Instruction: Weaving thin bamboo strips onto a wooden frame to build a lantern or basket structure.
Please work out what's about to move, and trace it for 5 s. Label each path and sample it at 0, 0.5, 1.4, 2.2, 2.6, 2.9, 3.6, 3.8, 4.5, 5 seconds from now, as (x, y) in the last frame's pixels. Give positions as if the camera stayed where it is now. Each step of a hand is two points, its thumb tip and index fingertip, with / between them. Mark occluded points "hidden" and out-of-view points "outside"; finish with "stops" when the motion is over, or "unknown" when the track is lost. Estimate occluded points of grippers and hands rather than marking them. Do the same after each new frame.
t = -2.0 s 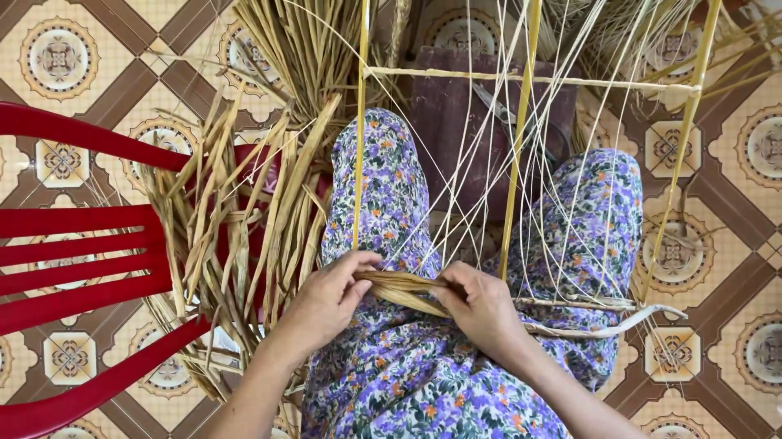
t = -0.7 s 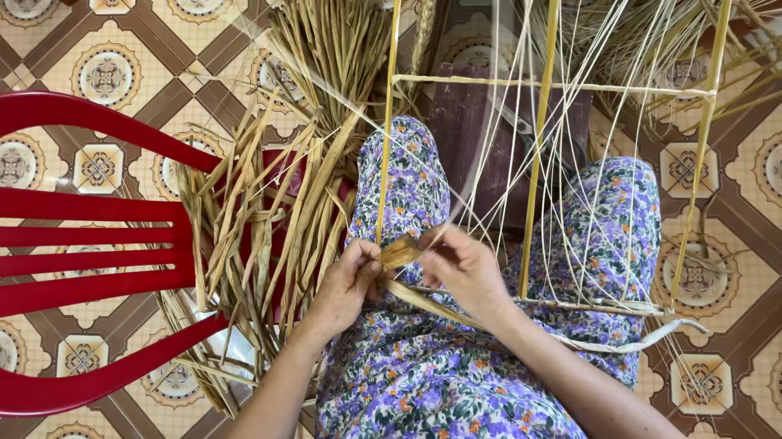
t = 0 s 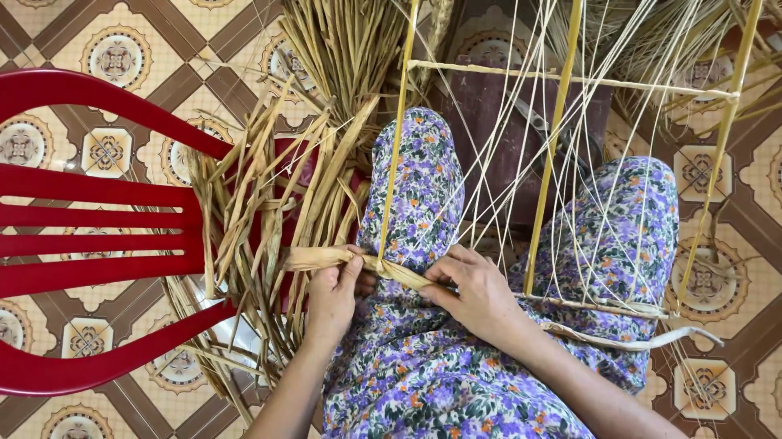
dried fiber strand with pale tip: (409, 278) (411, 277) (428, 290) (445, 314) (404, 293) (445, 316) (432, 284) (426, 285) (453, 258) (514, 243)
left hand: (359, 259)/(365, 256) (341, 251)/(352, 250) (381, 274)/(392, 267) (380, 277)/(385, 268) (379, 252)/(381, 247) (394, 264)/(397, 253) (401, 261)/(405, 260) (390, 253)/(393, 254) (427, 277)/(422, 273) (417, 266)/(415, 258)
right hand: (424, 293)/(434, 282) (422, 296)/(425, 274) (439, 301)/(437, 283) (393, 250)/(393, 253) (405, 275)/(400, 265) (424, 269)/(424, 240) (450, 283)/(469, 279) (447, 295)/(462, 284) (471, 253)/(470, 240) (459, 289)/(451, 278)

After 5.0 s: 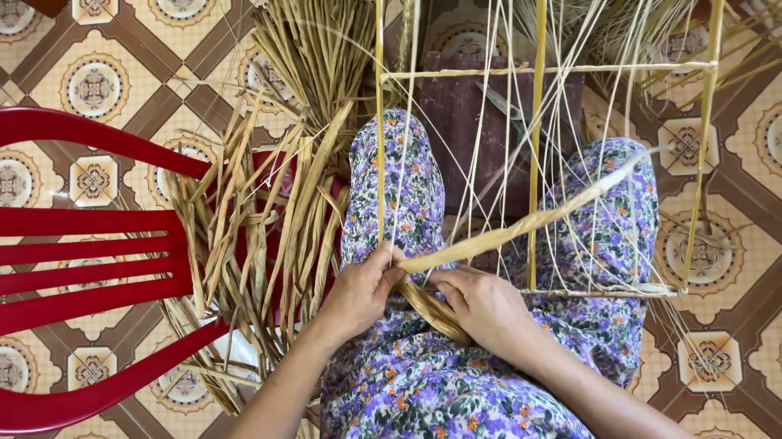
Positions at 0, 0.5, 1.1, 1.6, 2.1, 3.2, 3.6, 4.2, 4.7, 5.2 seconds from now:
dried fiber strand with pale tip: (495, 238) (472, 205) (460, 270) (466, 254) (459, 244) (446, 241) (499, 295) (509, 305) (530, 291) (566, 312)
left hand: (401, 269)/(397, 261) (401, 265)/(404, 266) (415, 275)/(416, 270) (414, 266)/(418, 268) (404, 268)/(412, 276) (397, 259)/(412, 274) (402, 259)/(418, 275) (401, 258)/(413, 269) (430, 279)/(421, 265) (426, 280)/(433, 267)
right hand: (444, 288)/(436, 278) (455, 242)/(448, 242) (437, 158)/(425, 145) (507, 152)/(500, 113) (456, 304)/(445, 295) (453, 284)/(450, 253) (493, 320)/(491, 307) (576, 325)/(578, 325) (514, 326)/(508, 321) (461, 284)/(461, 274)

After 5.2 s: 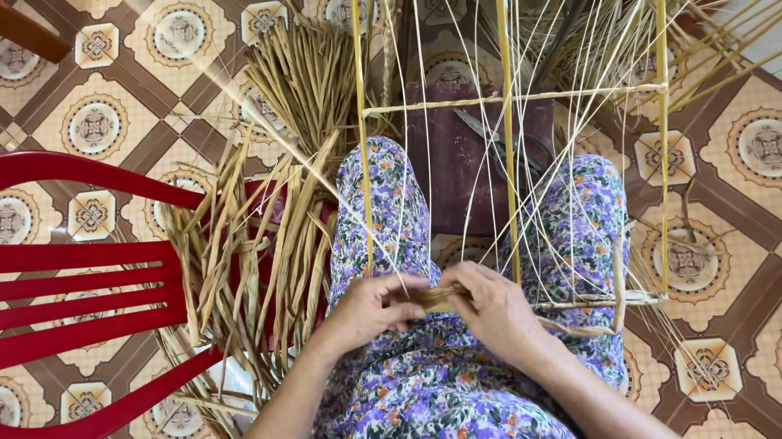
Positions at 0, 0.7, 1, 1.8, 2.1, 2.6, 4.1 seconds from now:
dried fiber strand with pale tip: (550, 323) (447, 326) (448, 331) (447, 323) (451, 328) (469, 347) (464, 329)
wide dried fiber strand: hidden hidden hidden (296, 214) (294, 202) (420, 205) (577, 335)
left hand: (416, 297)/(422, 285) (420, 291)/(422, 285) (431, 301)/(432, 292) (302, 239)/(298, 231) (287, 240)/(282, 237) (353, 299)/(364, 294) (426, 304)/(420, 299)
right hand: (449, 300)/(449, 290) (439, 301)/(439, 291) (441, 309)/(444, 288) (448, 300)/(460, 293) (456, 301)/(461, 293) (468, 248)/(451, 209) (461, 293)/(462, 281)

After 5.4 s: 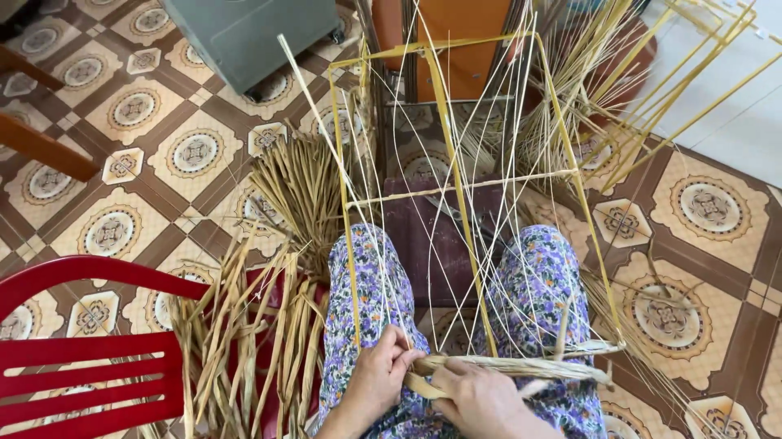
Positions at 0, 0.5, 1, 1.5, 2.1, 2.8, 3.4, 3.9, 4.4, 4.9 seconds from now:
dried fiber strand with pale tip: (425, 387) (455, 361) (492, 320) (496, 315) (463, 285) (463, 356) (547, 366) (560, 385) (552, 353) (580, 381)
wide dried fiber strand: (513, 366) (520, 338) (435, 371) (442, 384) (471, 380) (501, 398) (449, 376) (444, 384) (550, 335) (526, 329)
left hand: (416, 351)/(405, 349) (425, 361)/(421, 357) (417, 355)/(412, 351) (418, 360)/(415, 351) (426, 353)/(425, 353) (429, 351)/(436, 352) (431, 344)/(428, 342) (427, 339)/(421, 337) (438, 359)/(436, 346) (434, 359)/(431, 350)
right hand: (441, 402)/(447, 385) (517, 330)/(523, 313) (449, 366)/(445, 356) (448, 352)/(453, 351) (480, 319)/(463, 322) (473, 358)/(495, 351) (456, 369)/(474, 369) (447, 384)/(455, 387) (453, 361)/(454, 345) (479, 369)/(481, 350)

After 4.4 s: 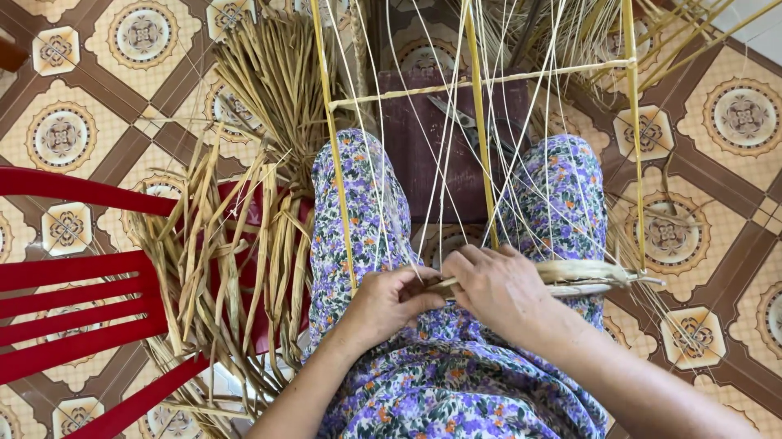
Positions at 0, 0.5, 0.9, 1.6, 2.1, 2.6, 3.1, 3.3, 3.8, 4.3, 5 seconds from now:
dried fiber strand with pale tip: (568, 290) (594, 318) (492, 331) (529, 352) (521, 334) (479, 320) (463, 315) (492, 304) (555, 265) (585, 255) (495, 294)
wide dried fiber strand: (568, 271) (540, 263) (534, 196) (527, 250) (504, 283) (470, 293) (535, 299) (486, 288) (487, 317) (518, 329) (532, 340)
left hand: (436, 292)/(435, 278) (432, 292)/(429, 282) (434, 279)/(432, 280) (439, 288)/(442, 285) (449, 278)/(448, 280) (437, 294)/(425, 276) (447, 271)/(444, 270) (460, 284)/(458, 271) (456, 284)/(453, 274) (466, 287)/(459, 284) (462, 282)/(447, 275)
right hand: (453, 294)/(455, 278) (480, 300)/(483, 280) (516, 261)/(511, 264) (612, 51)/(579, 40) (526, 226)/(525, 225) (479, 291)/(509, 288) (475, 328)/(487, 315) (490, 286)/(489, 274) (476, 277)/(481, 278) (480, 242)/(472, 247) (507, 296)/(535, 294)

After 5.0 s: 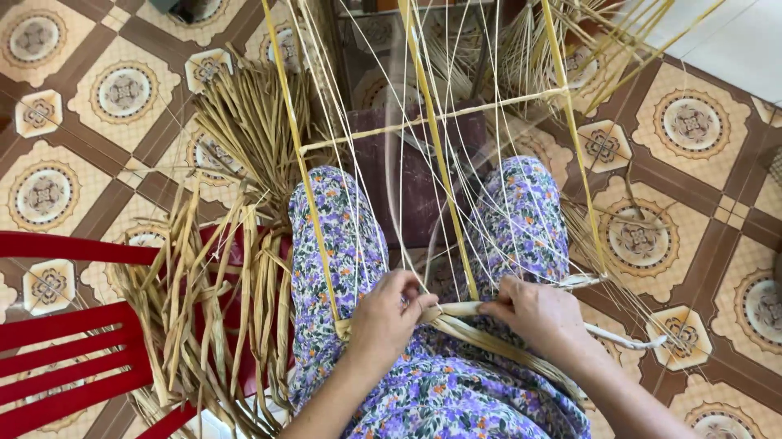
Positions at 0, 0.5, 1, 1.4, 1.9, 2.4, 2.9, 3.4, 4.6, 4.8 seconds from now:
dried fiber strand with pale tip: (470, 309) (480, 308) (603, 297) (472, 322) (499, 324) (512, 329) (507, 334) (629, 321) (473, 288) (458, 243)
wide dried fiber strand: (507, 350) (504, 351) (469, 308) (539, 302) (560, 234) (494, 304) (489, 307) (492, 312) (492, 320) (505, 320)
left hand: (437, 300)/(423, 294) (444, 296)/(449, 289) (462, 311)/(456, 299) (449, 308)/(443, 297) (457, 295)/(453, 295) (470, 301)/(472, 295) (467, 309)/(458, 294) (478, 312)/(474, 295) (463, 289)/(460, 285) (466, 291)/(467, 289)
right hand: (483, 309)/(510, 305) (490, 315)/(505, 307) (483, 310)/(480, 294) (463, 309)/(457, 295) (548, 266)/(536, 266) (509, 306)/(527, 301) (504, 308)/(532, 305) (510, 320)/(506, 304) (489, 280)/(477, 263) (477, 271)/(468, 242)

